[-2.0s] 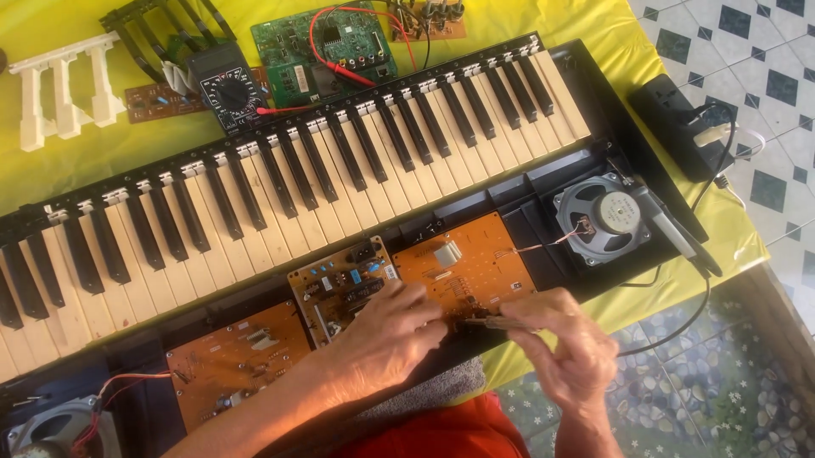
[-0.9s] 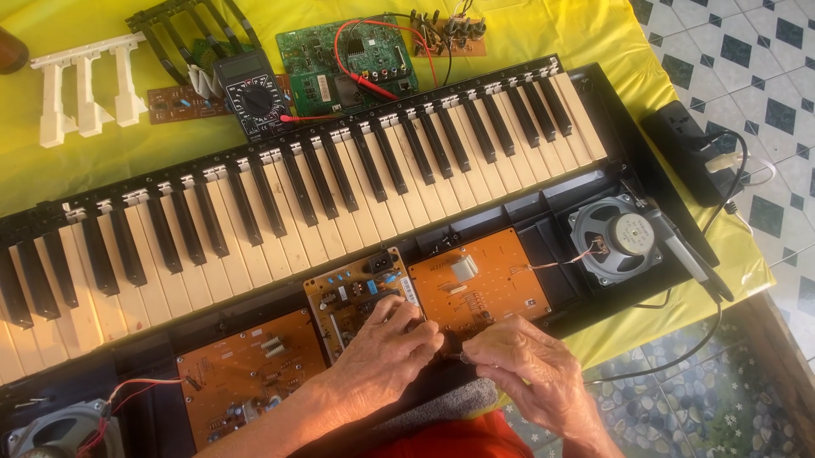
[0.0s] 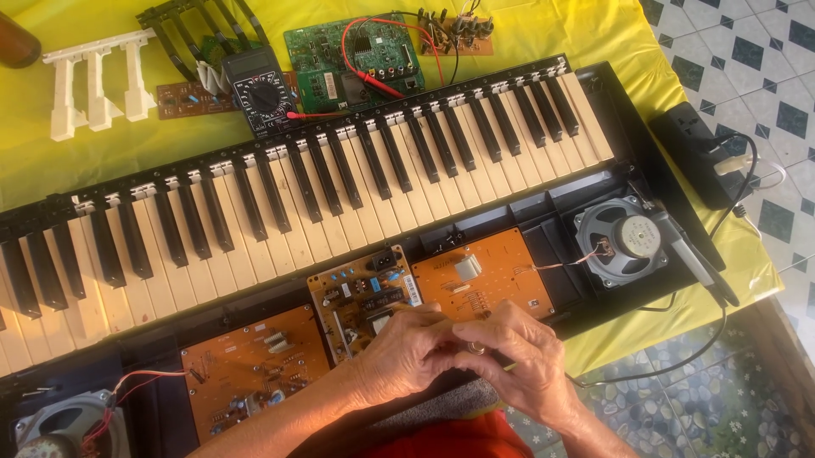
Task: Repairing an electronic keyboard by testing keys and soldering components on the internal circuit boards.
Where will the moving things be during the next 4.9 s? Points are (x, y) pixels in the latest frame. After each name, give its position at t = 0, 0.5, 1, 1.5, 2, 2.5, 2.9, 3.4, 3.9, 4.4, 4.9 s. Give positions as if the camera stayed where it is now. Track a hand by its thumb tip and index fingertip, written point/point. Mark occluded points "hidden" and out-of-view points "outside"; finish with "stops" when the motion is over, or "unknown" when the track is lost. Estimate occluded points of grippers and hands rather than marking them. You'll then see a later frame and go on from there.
clear-handled tester screwdriver with brass cap: (474, 346) (468, 348) (463, 349) hidden hidden hidden (451, 345) (462, 351) (474, 357) hidden hidden
left hand: (468, 365)/(465, 350) (465, 372)/(455, 359) (464, 381)/(464, 353) (468, 371)/(451, 348) (470, 353)/(459, 341) (471, 367)/(463, 345) (461, 365)/(468, 340) (466, 361)/(459, 341) (443, 354)/(441, 354) (461, 345)/(455, 358) (455, 344)/(469, 348)
right hand: (448, 363)/(461, 329) (466, 351)/(447, 343) (463, 362)/(463, 340) (454, 358)/(440, 337) (466, 350)/(445, 345) (469, 358)/(450, 341) (458, 347)/(451, 325) (452, 348)/(447, 330) (447, 352)/(460, 339) (454, 371)/(444, 357) (457, 374)/(435, 360)

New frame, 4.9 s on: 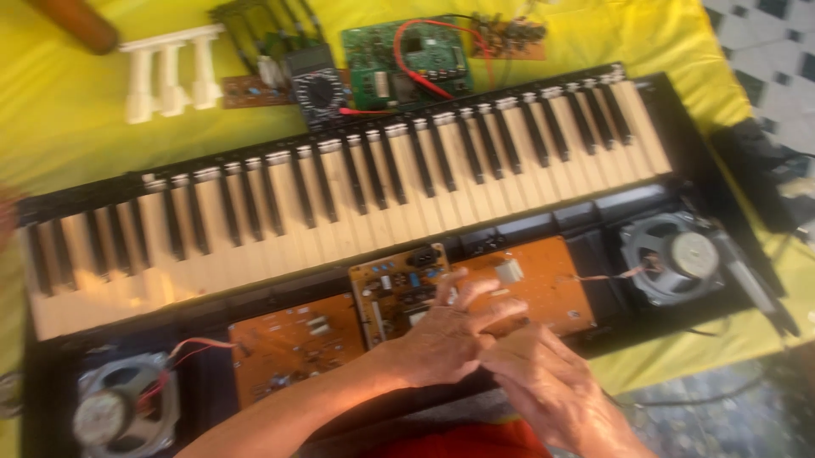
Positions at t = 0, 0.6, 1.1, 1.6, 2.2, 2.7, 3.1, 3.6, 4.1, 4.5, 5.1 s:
clear-handled tester screwdriver with brass cap: hidden hidden hidden (498, 358) (496, 357) (508, 358) (507, 354) (506, 355) (508, 363) (510, 364) (520, 365)
left hand: (493, 348)/(507, 353) (501, 357)/(499, 353) (494, 350)/(522, 350) (494, 344)/(514, 353) (493, 359)/(505, 358) (479, 358)/(470, 361) (495, 352)/(477, 358) (491, 338)/(466, 355) (489, 343)/(471, 355) (484, 337)/(481, 350) (488, 340)/(475, 349)
right hand: (501, 375)/(481, 358) (513, 366)/(481, 360) (505, 370)/(493, 350) (514, 367)/(510, 353) (509, 355)/(506, 353) (524, 350)/(536, 351) (514, 350)/(525, 350) (514, 350)/(523, 354) (520, 363)/(520, 371) (522, 365)/(524, 375) (526, 366)/(540, 374)

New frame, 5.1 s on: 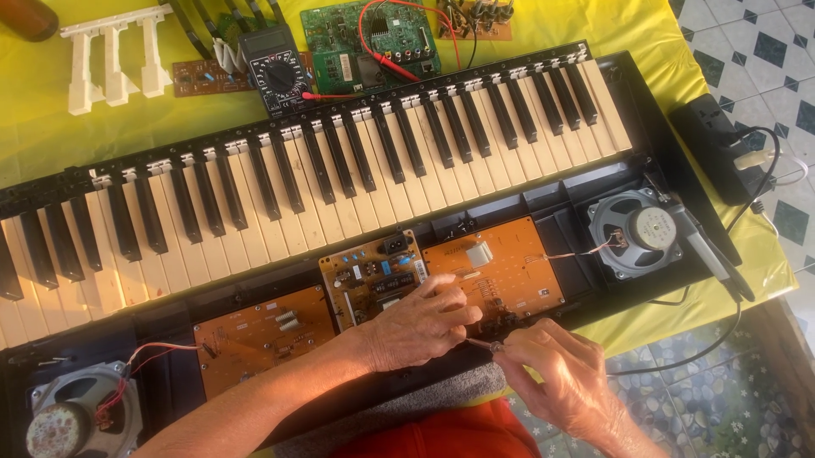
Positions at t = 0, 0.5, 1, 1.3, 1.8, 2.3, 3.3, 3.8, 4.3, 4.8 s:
clear-handled tester screwdriver with brass cap: (492, 346) (504, 349) (408, 295) (408, 292) (413, 296) (418, 302) (421, 309) (413, 315) (412, 315) (415, 298)
left hand: (462, 324)/(450, 334) (461, 350)/(460, 337) (399, 321)/(402, 321) (400, 319)/(403, 319) (404, 321)/(404, 321) (406, 322)/(399, 329) (407, 331)/(405, 326) (397, 338)/(393, 333) (398, 337)/(393, 335) (408, 331)/(411, 323)
right hand: (498, 347)/(511, 353) (481, 368)/(495, 331) (458, 334)/(458, 312) (457, 338)/(456, 306) (463, 321)/(460, 312) (470, 320)/(458, 300) (466, 344)/(480, 343) (463, 346)/(477, 337) (463, 336)/(472, 329) (462, 230)/(467, 229)

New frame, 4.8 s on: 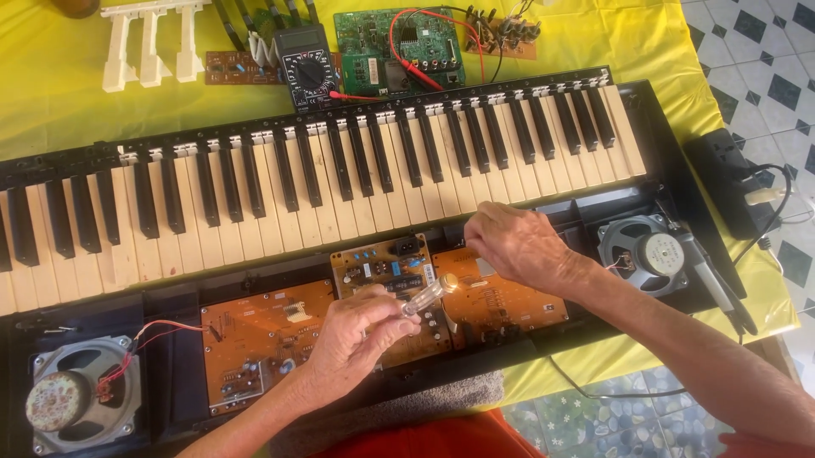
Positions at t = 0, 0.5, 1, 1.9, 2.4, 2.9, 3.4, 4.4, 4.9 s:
clear-handled tester screwdriver with brass cap: (424, 298) (499, 271) (588, 331) (579, 332) (583, 329) (565, 335) (574, 333) (575, 316) (557, 293)
left hand: (415, 329)/(417, 322) (470, 301)/(471, 307) (556, 332)/(564, 327) (544, 333)/(545, 334) (554, 337)/(544, 330) (555, 341)/(546, 336) (562, 343)/(558, 332) (569, 336)/(556, 320) (560, 320)/(542, 304)
right hand: (473, 237)/(477, 236) (536, 255)/(563, 276) (584, 343)/(573, 316) (573, 338)/(571, 323) (571, 334)/(578, 319) (564, 340)/(572, 320) (585, 334)/(601, 315) (584, 334)/(618, 305) (529, 324)/(558, 332)

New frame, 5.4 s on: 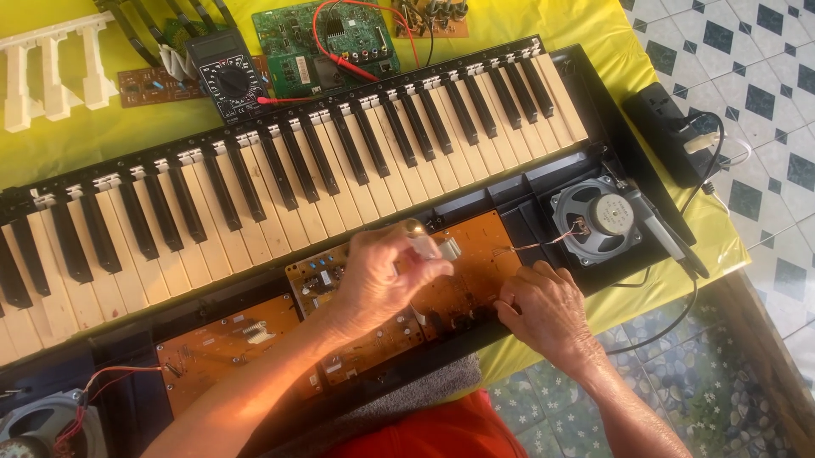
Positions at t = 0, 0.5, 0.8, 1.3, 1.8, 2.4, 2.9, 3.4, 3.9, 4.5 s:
clear-handled tester screwdriver with brass cap: (422, 242) (385, 229) (429, 224) (578, 269) (581, 278) (586, 288) (579, 284) (590, 287) (588, 283) (565, 244)
left hand: (452, 265)/(437, 264) (408, 246)/(406, 240) (437, 249)/(436, 246) (542, 278)/(544, 283) (552, 295)/(556, 293) (555, 303)/(563, 283) (560, 300)/(562, 285) (564, 298)/(557, 290) (560, 297)/(561, 291) (557, 277)/(550, 263)
right hand: (492, 303)/(515, 311) (451, 232)/(457, 233) (466, 235)/(459, 223) (547, 274)/(563, 254) (560, 279)/(569, 265) (569, 289)/(592, 279) (594, 275)/(606, 259) (599, 278)/(614, 263) (603, 281)/(610, 260) (557, 290)/(562, 280)

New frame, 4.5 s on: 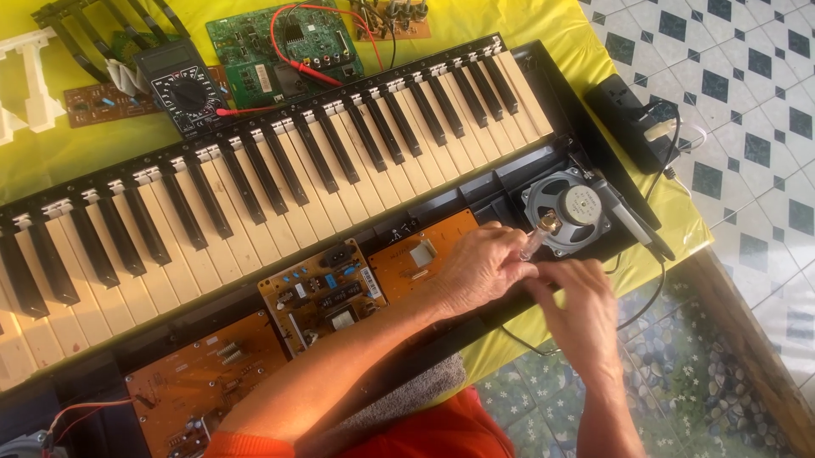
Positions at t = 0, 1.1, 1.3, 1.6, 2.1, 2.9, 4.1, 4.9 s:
clear-handled tester screwdriver with brass cap: (537, 238) (287, 274) (288, 279) (292, 288) (411, 290) (556, 292) (543, 307) (593, 269)
left hand: (533, 271)/(525, 257) (344, 294)/(332, 294) (343, 298)/(335, 299) (343, 298)/(339, 298) (403, 300)/(403, 291) (419, 326)/(410, 323) (420, 319)/(418, 319) (404, 343)/(409, 311)
right hand: (533, 283)/(538, 273) (497, 283)/(515, 286) (474, 250)/(479, 249) (417, 226)/(415, 223) (437, 309)/(432, 259) (465, 314)/(468, 297) (459, 310)/(470, 307) (570, 263)/(565, 254)

